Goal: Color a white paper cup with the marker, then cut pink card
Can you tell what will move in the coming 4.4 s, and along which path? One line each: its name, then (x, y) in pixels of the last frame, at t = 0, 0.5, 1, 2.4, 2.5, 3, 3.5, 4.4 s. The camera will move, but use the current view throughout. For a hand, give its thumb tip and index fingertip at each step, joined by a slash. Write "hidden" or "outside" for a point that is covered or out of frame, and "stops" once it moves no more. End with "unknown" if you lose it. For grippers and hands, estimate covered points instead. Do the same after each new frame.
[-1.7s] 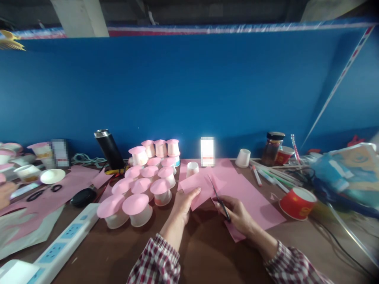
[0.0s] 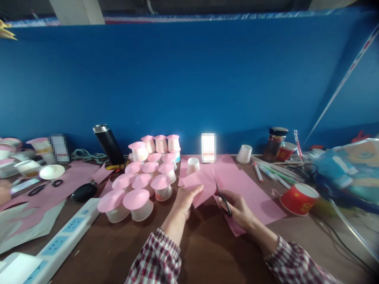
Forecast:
black-handled scissors: (221, 196) (221, 196) (221, 196) (223, 197) (223, 196) (227, 189) (228, 189) (231, 188)
small pink card piece: (200, 185) (200, 185) (199, 184) (200, 187) (200, 187) (200, 188) (211, 192) (213, 189)
left hand: (205, 184)/(201, 181) (204, 184)/(200, 181) (203, 183)/(199, 180) (206, 188)/(203, 184) (205, 188)/(202, 184) (205, 188)/(202, 183) (215, 196)/(213, 187) (213, 189)/(209, 182)
right hand: (218, 197)/(217, 202) (218, 197)/(213, 195) (218, 198)/(214, 198) (218, 198)/(217, 202) (218, 198)/(217, 202) (223, 191)/(219, 187) unknown

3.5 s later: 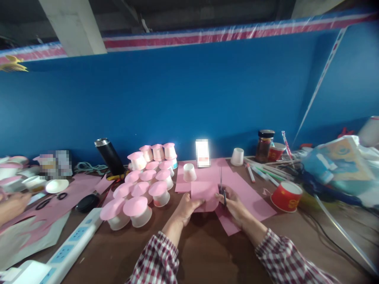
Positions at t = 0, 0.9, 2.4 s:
small pink card piece: (204, 195) (206, 192) (198, 184)
left hand: (208, 198)/(206, 190) (205, 192)/(202, 185) (205, 191)/(206, 191)

